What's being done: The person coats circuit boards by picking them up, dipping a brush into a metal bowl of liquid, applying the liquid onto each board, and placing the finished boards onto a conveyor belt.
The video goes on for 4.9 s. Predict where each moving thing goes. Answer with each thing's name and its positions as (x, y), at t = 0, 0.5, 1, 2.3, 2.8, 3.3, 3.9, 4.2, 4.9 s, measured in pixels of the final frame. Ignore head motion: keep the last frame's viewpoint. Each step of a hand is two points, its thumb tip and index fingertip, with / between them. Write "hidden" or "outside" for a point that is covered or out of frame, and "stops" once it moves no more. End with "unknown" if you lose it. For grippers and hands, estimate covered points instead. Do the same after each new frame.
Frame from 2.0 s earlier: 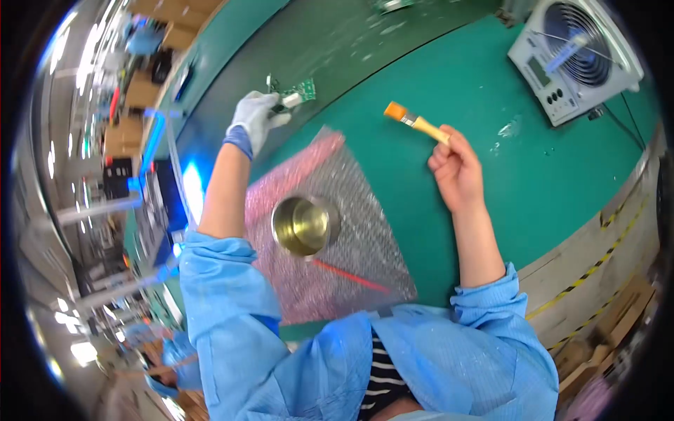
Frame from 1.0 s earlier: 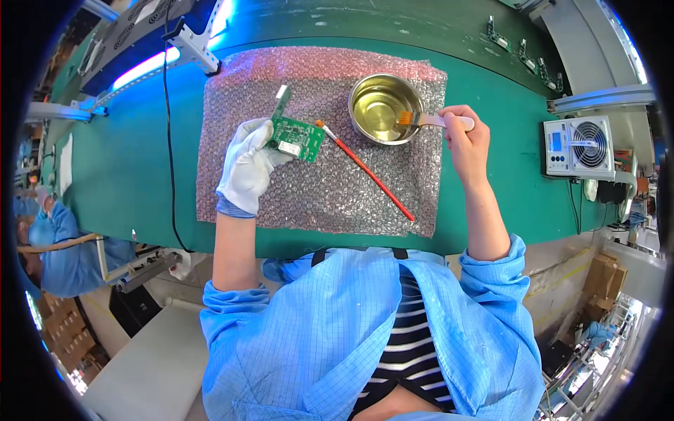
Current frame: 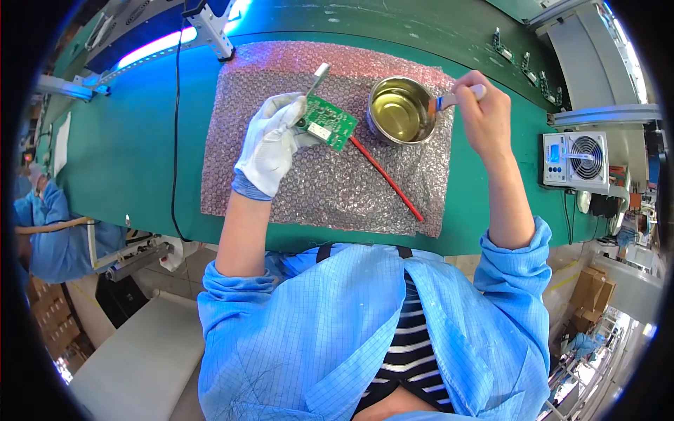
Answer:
wide brush with wooden handle: (453, 99) (411, 120) (407, 123) (417, 119) (436, 129) (442, 127) (417, 141) (402, 143) (408, 158)
green circuit board: (326, 121) (358, 142) (364, 145) hidden (144, 198) (294, 144) (370, 126) stops
left hand: (296, 102)/(302, 96) (333, 102)/(345, 99) (346, 108)/(354, 104) unknown
right hand: (459, 89)/(457, 92) (439, 134)/(426, 121) (422, 132)/(412, 121) (448, 123)/(436, 116) (471, 134)/(459, 126) (478, 136)/(467, 130) (435, 156)/(430, 140) (411, 156)/(407, 141) (419, 170)/(414, 158)

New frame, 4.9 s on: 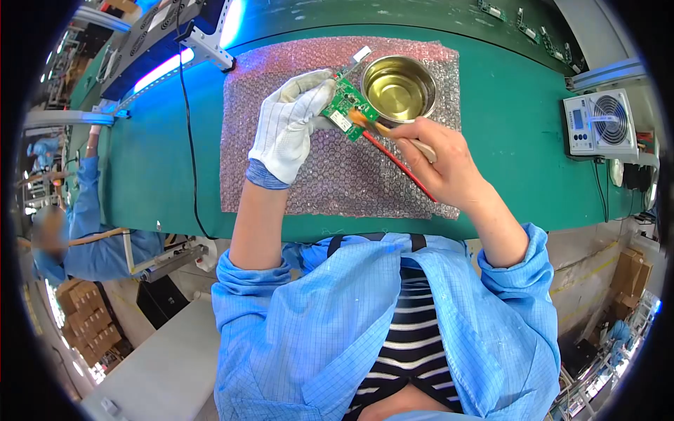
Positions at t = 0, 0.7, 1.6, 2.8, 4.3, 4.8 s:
wide brush with wooden handle: (390, 133) (412, 111) (423, 110) (505, 106) (438, 95) (436, 80)
green circuit board: (349, 108) (345, 91) (345, 65) (250, 20) stops
green circuit board: (492, 11) (492, 11) (492, 11) (492, 11) (292, 124) (307, 119)
left hand: (326, 86)/(331, 77) (315, 82)/(315, 69) (324, 51)/(319, 43) outside (256, 121)/(264, 113) (277, 107)/(286, 100)
right hand: (404, 143)/(396, 131) (427, 119)/(419, 112) (439, 111)/(430, 107) (523, 116)/(515, 111) (440, 83)/(442, 85) (437, 68)/(436, 70)

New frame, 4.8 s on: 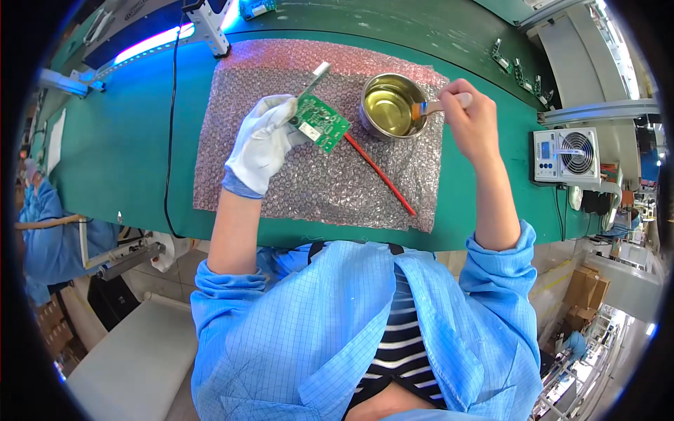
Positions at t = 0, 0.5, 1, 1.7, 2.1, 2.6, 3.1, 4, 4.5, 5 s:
wide brush with wooden handle: (440, 105) (405, 122) (403, 128) (415, 148) (385, 144) (399, 155) (414, 143) (406, 144) (462, 107) (482, 117)
green circuit board: (319, 121) (352, 142) (355, 144) (343, 119) (350, 120) (348, 122) (346, 116) (340, 92) (333, 52) (310, 32)
left hand: (285, 104)/(292, 98) (333, 104)/(340, 101) (350, 110)/(348, 107) (322, 93)/(325, 90) (335, 94)/(334, 91) (335, 99)/(334, 93) (332, 101)/(331, 90) (323, 83)/(318, 74) (303, 29)/(295, 34) (280, 17)/(275, 27)
right hand: (444, 95)/(441, 97) (425, 130)/(414, 121) (414, 128)/(407, 124) (423, 150)/(416, 143) (396, 153)/(390, 145) (411, 157)/(405, 148) (429, 146)/(420, 139) (417, 141)/(410, 139) (486, 118)/(479, 111) (491, 130)/(486, 124)

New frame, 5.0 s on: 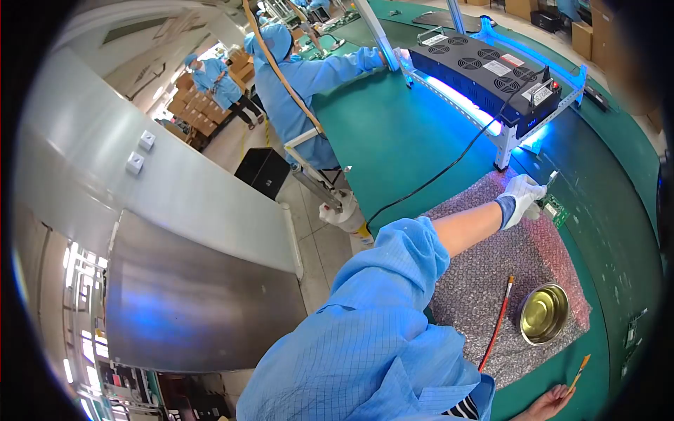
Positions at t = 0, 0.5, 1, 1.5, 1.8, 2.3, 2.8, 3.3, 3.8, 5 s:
wide brush with wooden handle: (577, 377) (577, 376) (578, 374) (580, 382) (579, 380) (580, 373) (573, 362) (572, 357) (572, 355) (572, 362)
green circuit board: (554, 210) (571, 218) (556, 172) (553, 165) stops
green circuit board: (631, 334) (631, 334) (631, 334) (631, 334) (629, 324) (524, 236) (459, 239) (473, 248) (472, 242) (439, 228)
left hand: (545, 187)/(538, 189) (570, 201)/(564, 202) (584, 197)/(577, 191) (636, 324)/(638, 304) (631, 312)/(631, 302) (531, 214)/(524, 218) (453, 212)/(458, 213) (463, 221)/(470, 221) (463, 212)/(470, 217) (428, 206)/(435, 210)
right hand: (570, 392)/(573, 384) (571, 396)/(575, 387) (571, 396)/(577, 386) (571, 403)/(576, 395) (570, 401)/(574, 394) (572, 392)/(578, 381) (572, 378)/(573, 372) (571, 375)/(573, 366) (570, 374)/(572, 365) (566, 367)/(568, 356)

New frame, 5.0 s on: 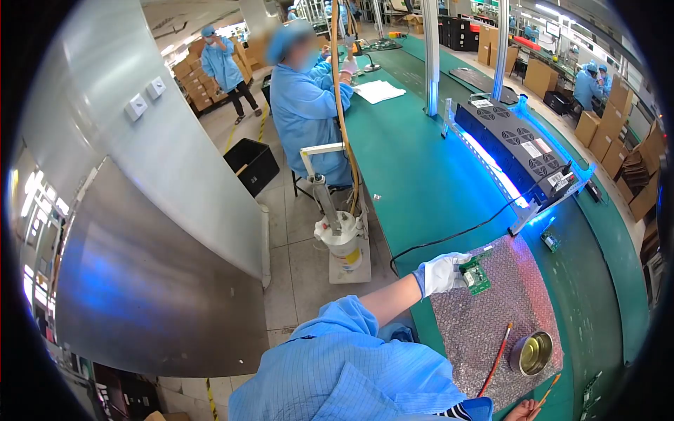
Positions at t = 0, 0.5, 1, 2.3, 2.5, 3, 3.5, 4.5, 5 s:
green circuit board: (474, 276) (476, 280) (479, 282) (480, 283) (481, 285) (481, 286) (482, 287) (484, 289) (488, 287)
left hand: (468, 255)/(471, 260) (471, 261)/(473, 265) (475, 263)/(477, 267) (475, 262)/(478, 265) (476, 263)/(479, 266) (476, 265)/(479, 268) (476, 267)/(480, 270) (478, 268)/(481, 272) (483, 266)/(487, 269)

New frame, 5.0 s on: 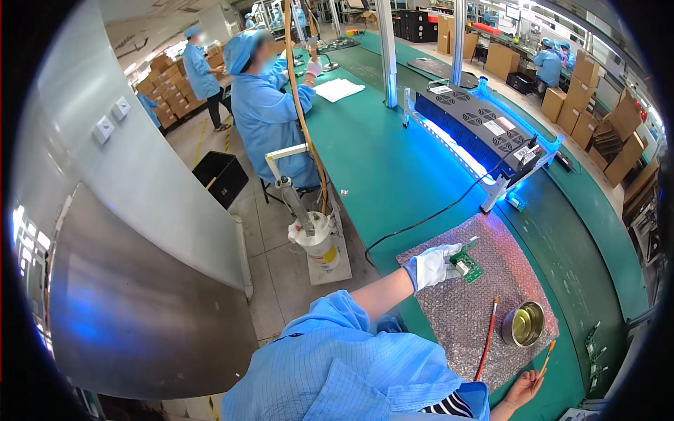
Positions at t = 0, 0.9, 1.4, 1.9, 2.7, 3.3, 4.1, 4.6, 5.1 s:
wide brush with wooden handle: (546, 363) (546, 359) (547, 358) (549, 354) (541, 344) (553, 351) (538, 329) (532, 337) (524, 345)
green circuit board: (465, 265) (466, 266) (474, 273) (491, 282) (493, 291) (505, 294) (510, 322) (513, 319) (515, 314)
left hand: (457, 245)/(462, 248) (456, 244)/(459, 249) (466, 248)/(468, 259) (481, 264)/(487, 273) (488, 267)/(492, 274) (507, 264)/(508, 269) (525, 296)/(523, 299) (527, 297)/(524, 298) (526, 294)/(523, 294)
right hand: (543, 378)/(545, 367) (542, 377)/(545, 366) (543, 377)/(545, 366) (551, 370)/(553, 361) (550, 343)/(545, 344) (562, 349)/(557, 350) (541, 340)/(540, 334) (536, 341)/(535, 337) (529, 348)/(528, 345)

